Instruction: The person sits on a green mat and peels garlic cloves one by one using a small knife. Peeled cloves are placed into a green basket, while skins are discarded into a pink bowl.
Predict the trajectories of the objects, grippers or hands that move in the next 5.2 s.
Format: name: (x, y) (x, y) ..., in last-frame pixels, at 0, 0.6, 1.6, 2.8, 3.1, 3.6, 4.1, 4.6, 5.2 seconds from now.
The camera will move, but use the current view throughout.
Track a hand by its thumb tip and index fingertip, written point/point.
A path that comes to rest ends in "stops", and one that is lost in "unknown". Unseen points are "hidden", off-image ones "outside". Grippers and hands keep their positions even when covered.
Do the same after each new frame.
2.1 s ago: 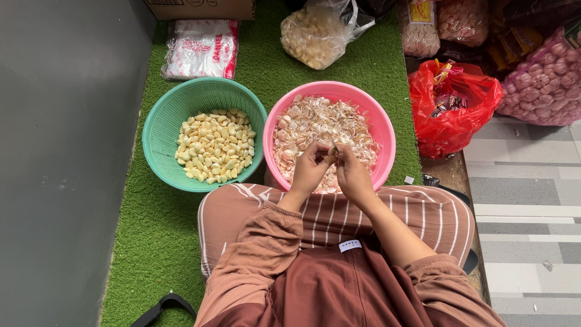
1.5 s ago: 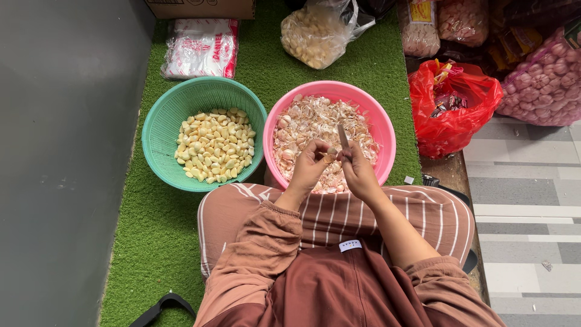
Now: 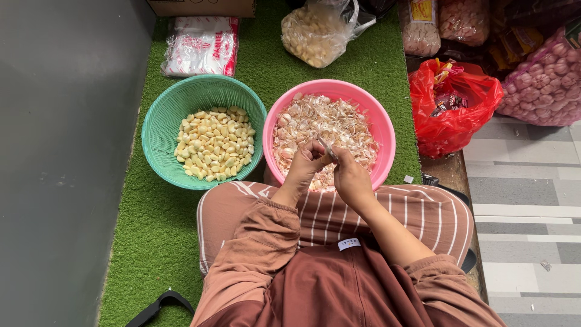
small knife: (330, 153) (340, 153) (336, 153) (337, 155) (335, 153) (346, 144) (355, 145) (335, 154) (350, 148)
left hand: (330, 156)/(325, 153) (331, 154)/(329, 151) (326, 148)/(326, 143) (327, 147)/(329, 138) (329, 149)/(329, 139) (333, 153)/(339, 144) (332, 152)/(332, 148) (333, 155)/(332, 152) (330, 149)/(332, 135)
right hand: (338, 168)/(336, 150) (342, 164)/(337, 150) (341, 167)/(339, 147) (341, 167)/(341, 141) (339, 164)/(338, 147) (349, 156)/(349, 142) (354, 151)/(353, 134) (342, 164)/(340, 148) (349, 154)/(350, 140)

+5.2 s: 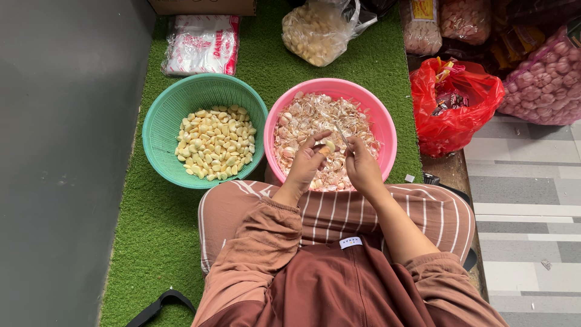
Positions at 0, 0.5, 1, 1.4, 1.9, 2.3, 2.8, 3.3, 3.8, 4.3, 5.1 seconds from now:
small knife: (349, 147) (336, 152) (337, 152) (337, 149) (350, 150) (354, 147) (335, 154) (343, 152) (342, 151) (330, 153) (334, 152)
left hand: (329, 149)/(330, 135) (324, 149)/(322, 139) (325, 149)/(323, 142) (328, 147)/(326, 141) (333, 151)/(335, 145) (330, 151)/(332, 142) (326, 149)/(325, 144) (332, 149)/(334, 143) (318, 143)/(322, 135) (321, 147)/(325, 141) (323, 147)/(327, 137)
right hand: (348, 154)/(349, 140) (340, 163)/(339, 142) (340, 163)/(338, 144) (341, 161)/(340, 145) (348, 152)/(350, 140) (354, 150)/(352, 138) (340, 164)/(338, 145) (343, 159)/(342, 147) (342, 161)/(343, 139) (336, 160)/(334, 146) (339, 162)/(338, 144)

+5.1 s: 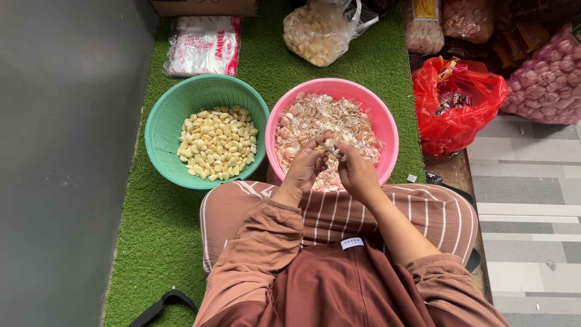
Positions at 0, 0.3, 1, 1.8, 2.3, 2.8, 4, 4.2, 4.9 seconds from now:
small knife: (336, 153) (333, 153) (343, 145) (345, 145) (344, 144) (339, 147) stops
garlic clove: (329, 144) (327, 145) (332, 147) (272, 126) hidden hidden hidden hidden hidden
left hand: (325, 148)/(329, 137) (325, 148)/(328, 139) (330, 150)/(331, 141) (274, 123)/(271, 118) (283, 132)/(271, 115) (330, 147)/(321, 129) (336, 150)/(335, 139) (336, 153)/(333, 146) (329, 159)/(332, 151)

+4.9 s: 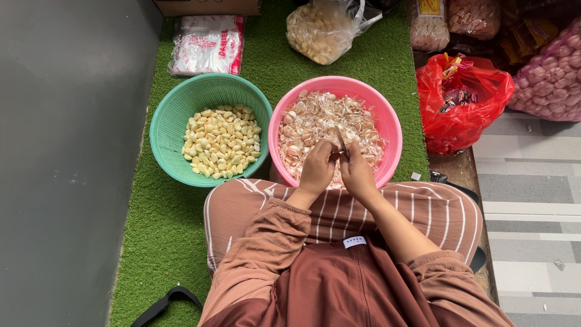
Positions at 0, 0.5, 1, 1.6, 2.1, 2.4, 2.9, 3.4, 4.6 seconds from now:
left hand: (330, 157)/(332, 150) (337, 154)/(335, 149) (338, 145)/(341, 142) (331, 145)/(327, 141) (340, 152)/(342, 144) (337, 149)/(335, 142) (339, 150)/(338, 144) (335, 154)/(335, 145) (336, 149)/(336, 145)
right hand: (343, 157)/(345, 150) (342, 157)/(340, 147) (342, 158)/(343, 150) (345, 161)/(344, 140) (363, 146)/(365, 133) (347, 162)/(346, 137) (346, 162)/(344, 142) stops

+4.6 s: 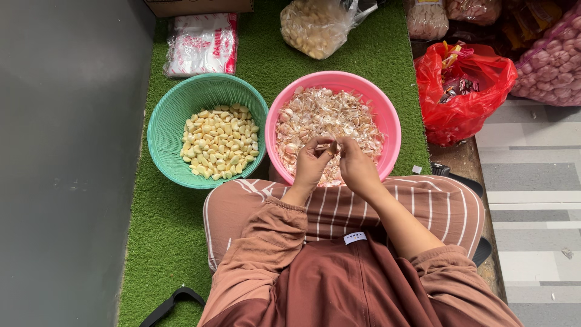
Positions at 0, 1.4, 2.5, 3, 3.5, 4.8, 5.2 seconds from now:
left hand: (334, 146)/(333, 143) (334, 148)/(330, 144) (326, 146)/(323, 138) (326, 149)/(320, 141) (327, 148)/(323, 142) (324, 149)/(321, 142) (322, 149)/(320, 139)
right hand: (343, 157)/(342, 140) (341, 159)/(339, 142) (348, 155)/(350, 131) (339, 166)/(334, 146) (339, 162)/(335, 144) (341, 163)/(338, 142) (337, 163)/(334, 148)

